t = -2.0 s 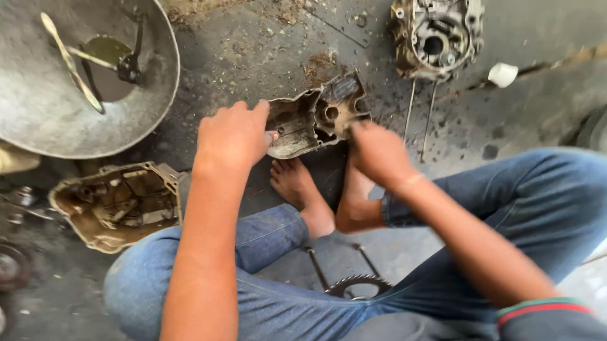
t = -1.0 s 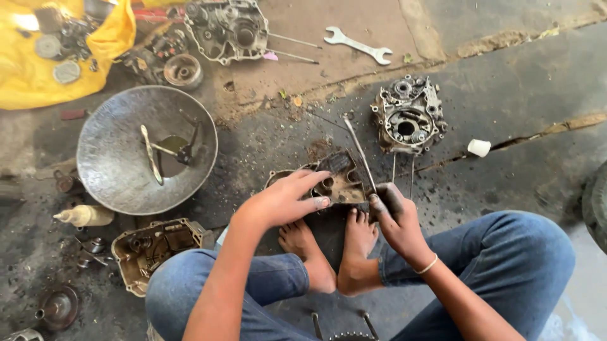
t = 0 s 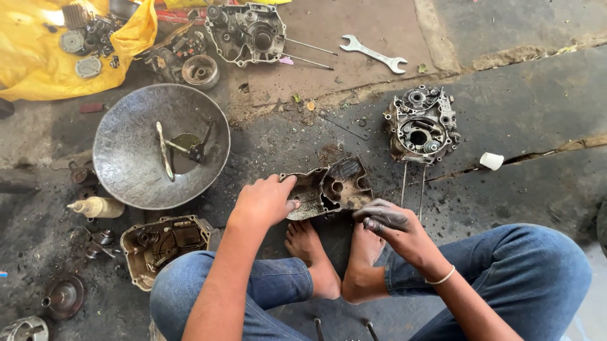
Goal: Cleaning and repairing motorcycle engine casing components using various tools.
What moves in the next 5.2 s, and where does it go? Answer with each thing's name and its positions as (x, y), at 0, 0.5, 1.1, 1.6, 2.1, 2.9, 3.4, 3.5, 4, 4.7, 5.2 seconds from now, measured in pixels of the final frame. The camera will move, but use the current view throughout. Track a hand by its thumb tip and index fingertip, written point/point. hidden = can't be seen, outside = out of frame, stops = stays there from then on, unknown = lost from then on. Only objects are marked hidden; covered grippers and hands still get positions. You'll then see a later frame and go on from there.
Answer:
thin metal scraper rod: (381, 215) (360, 186) (362, 202) (372, 227) (352, 218) (336, 235) (339, 225) (342, 228) (337, 243) (345, 222) (342, 221)
left hand: (297, 206)/(290, 180) (296, 206)/(289, 179) (295, 207)/(288, 182) (297, 207)/(289, 183) (297, 205)/(289, 182) (300, 206)/(293, 181) (300, 206)/(292, 180) (301, 205)/(292, 179) (297, 205)/(290, 179) (310, 188)/(297, 155) (312, 181)/(296, 151)
right hand: (364, 225)/(356, 219) (373, 213)/(367, 210) (369, 224)/(363, 224) (363, 238)/(356, 235) (361, 241)/(359, 243) (352, 247)/(352, 245) (356, 241)/(356, 243) (359, 241)/(358, 245) (354, 253)/(356, 256) (360, 244)/(360, 241) (360, 244)/(361, 238)

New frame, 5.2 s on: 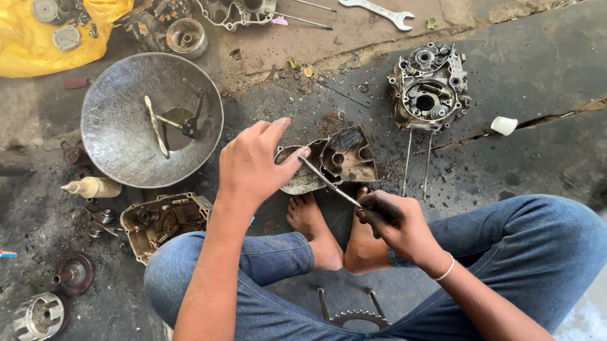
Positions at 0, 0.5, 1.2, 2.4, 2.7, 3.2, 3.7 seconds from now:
thin metal scraper rod: (341, 192) (350, 177) (344, 186) (340, 195) (345, 187) (341, 193) (333, 184)
left hand: (306, 153)/(287, 119) (305, 155)/(284, 122) (308, 152)/(289, 123) (307, 153)/(292, 128) (308, 150)/(291, 127) (307, 151)/(290, 126) (309, 143)/(307, 132)
right hand: (361, 216)/(362, 209) (372, 203)/(374, 198) (367, 207)/(359, 205) (356, 222)/(354, 209) (361, 218)/(358, 204) (360, 223)/(356, 207) (355, 221)/(352, 203)

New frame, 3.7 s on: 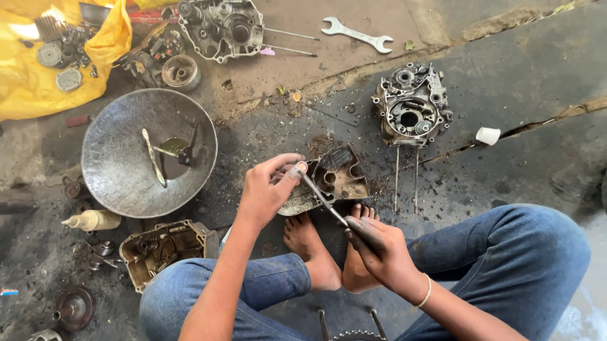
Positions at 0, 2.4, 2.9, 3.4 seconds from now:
thin metal scraper rod: (328, 206) hidden (363, 207) (314, 129)
right hand: (352, 240)/(347, 223) (415, 159)/(422, 161) (366, 201)/(377, 194) (400, 133)/(403, 121)

